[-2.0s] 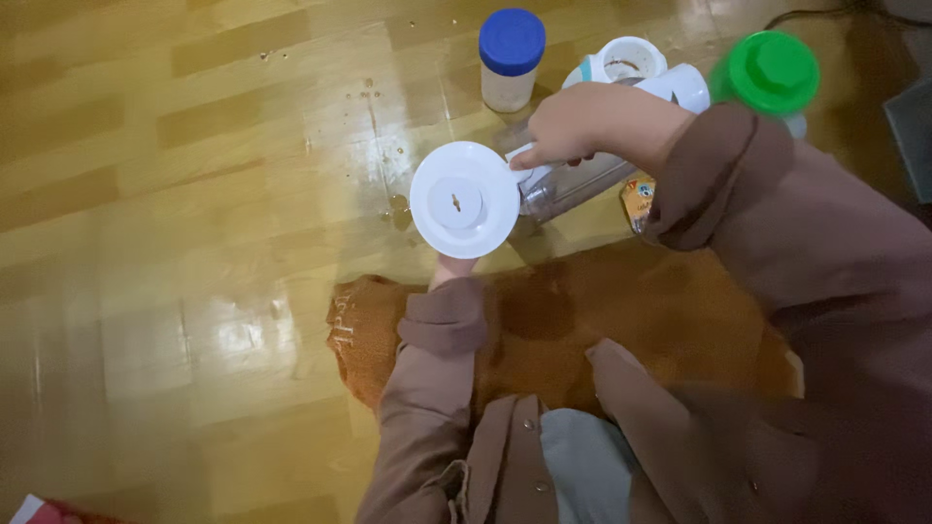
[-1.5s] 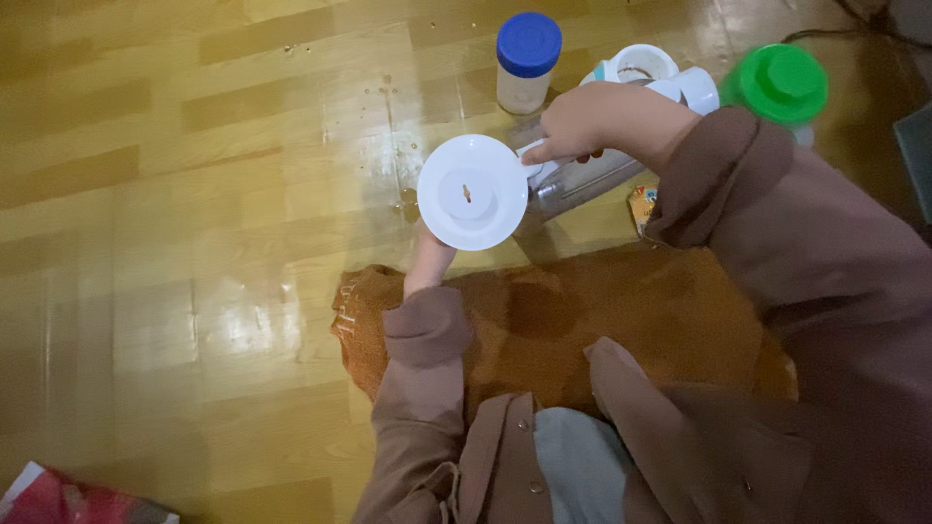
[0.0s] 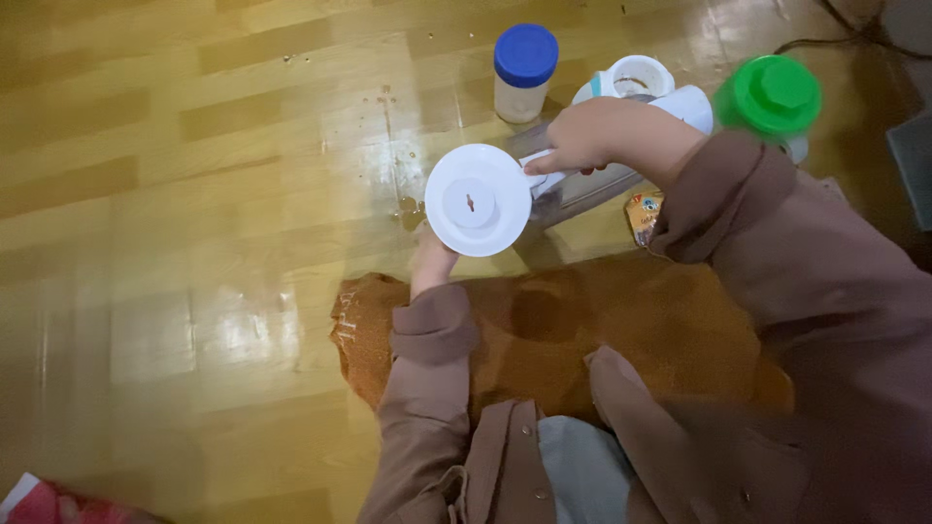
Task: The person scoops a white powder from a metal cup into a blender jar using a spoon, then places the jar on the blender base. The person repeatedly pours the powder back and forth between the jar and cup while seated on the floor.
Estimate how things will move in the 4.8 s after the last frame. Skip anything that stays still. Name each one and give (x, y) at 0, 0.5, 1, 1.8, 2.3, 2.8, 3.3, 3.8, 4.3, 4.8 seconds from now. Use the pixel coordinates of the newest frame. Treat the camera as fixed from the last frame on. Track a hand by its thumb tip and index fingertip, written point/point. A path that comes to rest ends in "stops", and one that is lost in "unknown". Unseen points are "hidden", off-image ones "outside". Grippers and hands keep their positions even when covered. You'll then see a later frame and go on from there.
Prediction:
clear blender jar with hinged white lid: (553, 182) (553, 183) (549, 186) (553, 186) (554, 187) (557, 185) (570, 176) (618, 163) (683, 198) (689, 214)
metal spoon: hidden hidden hidden hidden hidden hidden (442, 205) (479, 190) (484, 180) (611, 169)
left hand: (470, 204)/(468, 194) (492, 194)/(488, 179) (519, 181)/(513, 163) (463, 203)/(451, 179) (505, 182)/(499, 162) (458, 218)/(452, 198) (445, 213)/(447, 204) (447, 209)/(450, 207) (456, 201)/(462, 192) (559, 174)/(552, 171)
right hand: (527, 174)/(591, 174) (530, 171)/(589, 176) (528, 173)/(586, 179) (530, 172)/(591, 178) (528, 174)/(592, 180) (529, 173)/(593, 176) (553, 146)/(599, 159) (682, 134)/(687, 157) (773, 189)/(754, 189) (754, 245)/(749, 239)

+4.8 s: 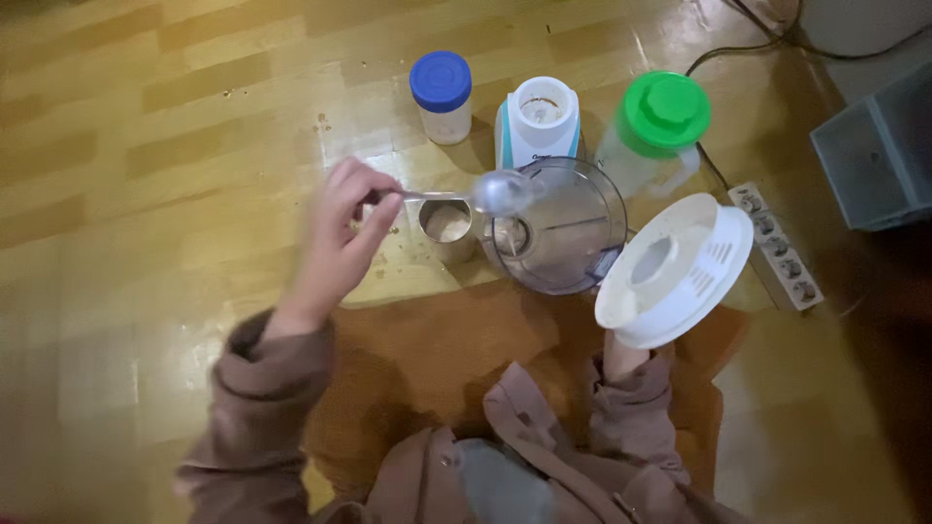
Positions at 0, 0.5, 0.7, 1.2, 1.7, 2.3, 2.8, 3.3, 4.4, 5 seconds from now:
clear blender jar with hinged white lid: (571, 230) (579, 262) (581, 252) (579, 251) (580, 256) (573, 258) (555, 252) (534, 246) (515, 188) (498, 200)
metal spoon: (449, 195) hidden hidden hidden (576, 219) (553, 265) (551, 234) (529, 246) (440, 257) (420, 263)
left hand: (396, 203)/(393, 200) (539, 217)/(540, 214) (558, 217)/(548, 220) (578, 219)/(573, 213) (549, 240)/(549, 232) (519, 284)/(522, 272) (532, 253)/(529, 244) (506, 270)/(500, 266) (432, 257)/(430, 276) (415, 268)/(398, 297)
right hand: (626, 257)/(629, 251) (617, 294)/(627, 290) (616, 297)/(627, 293) (622, 285)/(629, 287) (613, 292)/(633, 303) (613, 302)/(625, 293) (597, 312)/(610, 290) (579, 307)/(594, 274) (517, 155)/(558, 164) (471, 170)/(527, 166)

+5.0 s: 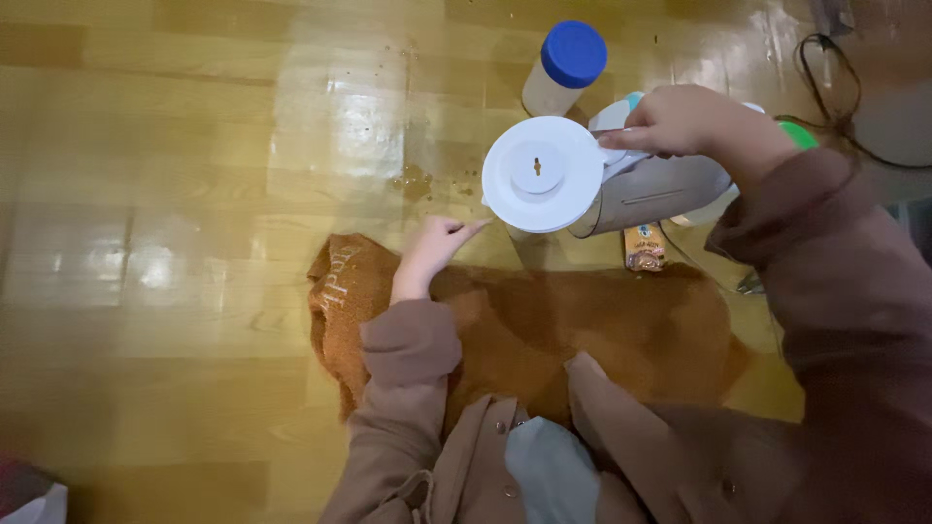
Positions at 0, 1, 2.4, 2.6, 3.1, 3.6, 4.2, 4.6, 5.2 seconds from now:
clear blender jar with hinged white lid: (612, 180) (595, 179) (592, 183) (594, 182) (593, 182) (593, 184) (592, 183) (610, 181) (625, 185)
metal spoon: (485, 223) (400, 169) (409, 172) (410, 170) (410, 172) stops
left hand: (482, 226)/(450, 252) (393, 185)/(410, 193) (398, 187)/(415, 199) stops
right hand: (603, 143)/(647, 156) (572, 146)/(628, 146) (551, 150)/(593, 149) (548, 149)/(590, 145) (549, 149)/(577, 131) (547, 150)/(590, 145) (556, 149)/(608, 155) (617, 133)/(651, 166) (646, 141)/(669, 174)

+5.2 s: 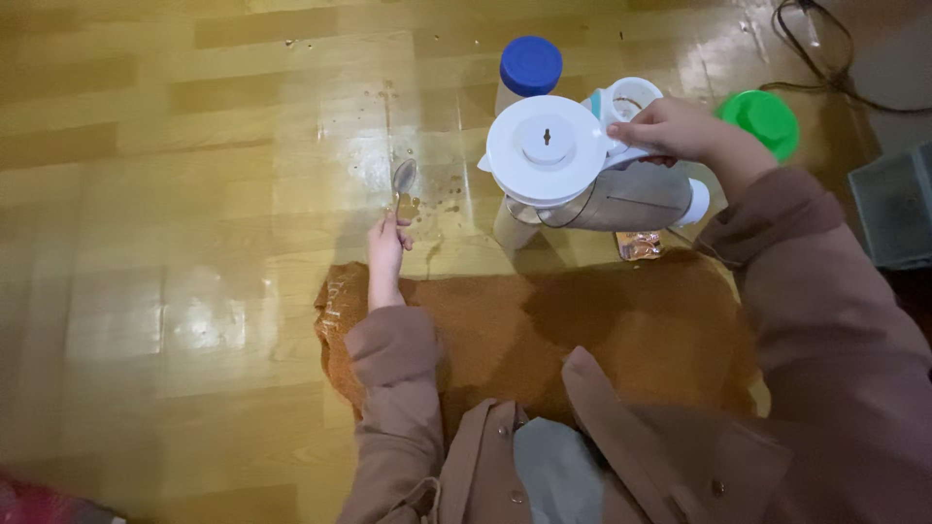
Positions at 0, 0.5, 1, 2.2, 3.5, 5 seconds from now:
clear blender jar with hinged white lid: (597, 178) (574, 184) (562, 183) (561, 182) (614, 165) (468, 181)
metal spoon: (398, 201) (401, 198) (403, 200) hidden hidden (370, 253)
left hand: (389, 211)/(406, 222) (393, 211)/(407, 220) (393, 213)/(409, 223) (395, 213)/(410, 222) (392, 213)/(406, 223) (385, 268)/(401, 266)
right hand: (609, 132)/(640, 161) (565, 146)/(614, 165) (537, 146)/(588, 162) (526, 144)/(588, 160) (691, 154)/(687, 181) (521, 233)/(505, 232)

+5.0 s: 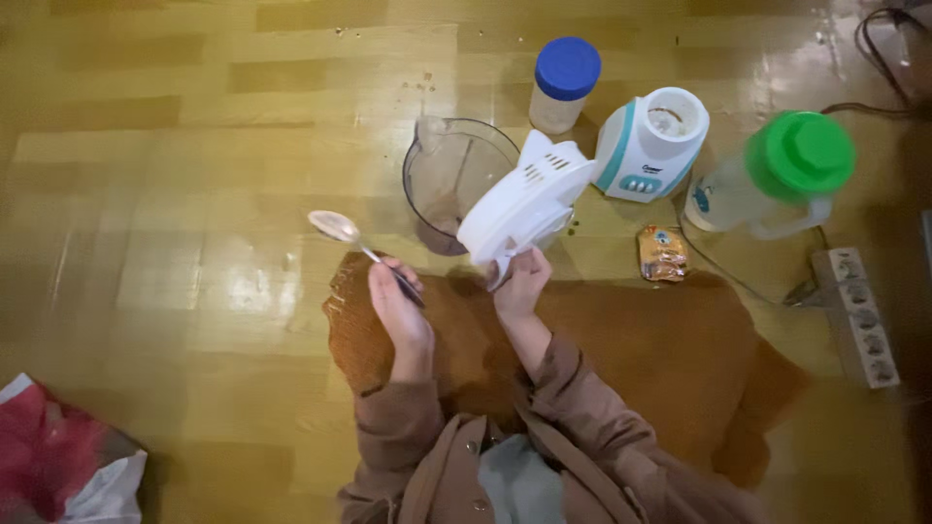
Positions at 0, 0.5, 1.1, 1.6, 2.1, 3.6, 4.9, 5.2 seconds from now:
clear blender jar with hinged white lid: (472, 189) (471, 189) (453, 183) (456, 182) (456, 179) (465, 171) (471, 186) (502, 177)
metal spoon: (367, 252) (415, 240) (408, 251) (510, 255) (562, 218) (552, 231) (515, 161) hidden
left hand: (380, 268)/(396, 267) (423, 256)/(439, 256) (418, 263)/(434, 263) (508, 286)/(508, 269) (436, 218)/(429, 211) (402, 185)/(414, 193) (382, 193)/(395, 187) (410, 166)/(413, 148)
right hand: (523, 246)/(508, 243) (493, 242)/(484, 253) (473, 246)/(479, 235) (512, 273)/(502, 270) (579, 230)/(581, 225) (567, 250)/(570, 248) (538, 187)/(532, 164) (507, 155)/(488, 152)

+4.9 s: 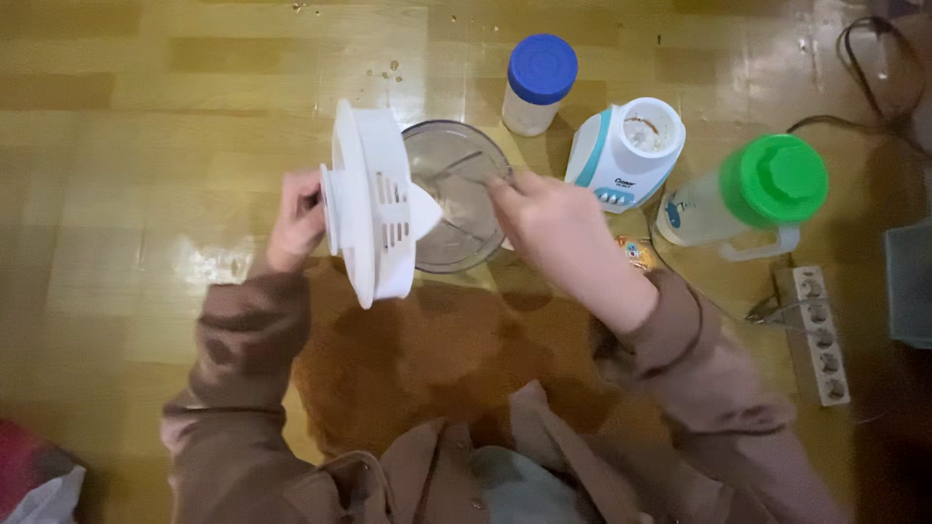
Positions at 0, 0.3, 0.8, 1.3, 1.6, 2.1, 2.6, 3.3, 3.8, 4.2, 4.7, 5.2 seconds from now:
clear blender jar with hinged white lid: (434, 198) (460, 199) (488, 173) (492, 163) (503, 172) (491, 188) (506, 200) (512, 209) stops
left hand: (337, 203)/(354, 195) (358, 185)/(365, 162) (394, 150)/(399, 136) (417, 139)/(408, 133) (456, 141)/(433, 132) (491, 154)/(453, 137) (530, 167)/(486, 148) (546, 177)/(497, 157) (548, 177)/(502, 162) (550, 176)/(509, 151) (550, 178)/(507, 153) (556, 182)/(536, 143)
right hand: (500, 209)/(493, 185) (468, 171)/(449, 167) (495, 138)/(475, 123) (506, 140)/(493, 117) (513, 165)/(506, 137) (571, 227)/(574, 204) (543, 226)/(548, 197) (552, 256)/(554, 244) (566, 261)/(567, 257) (569, 257)/(569, 257) (563, 258)/(564, 250) (528, 253)/(524, 227)

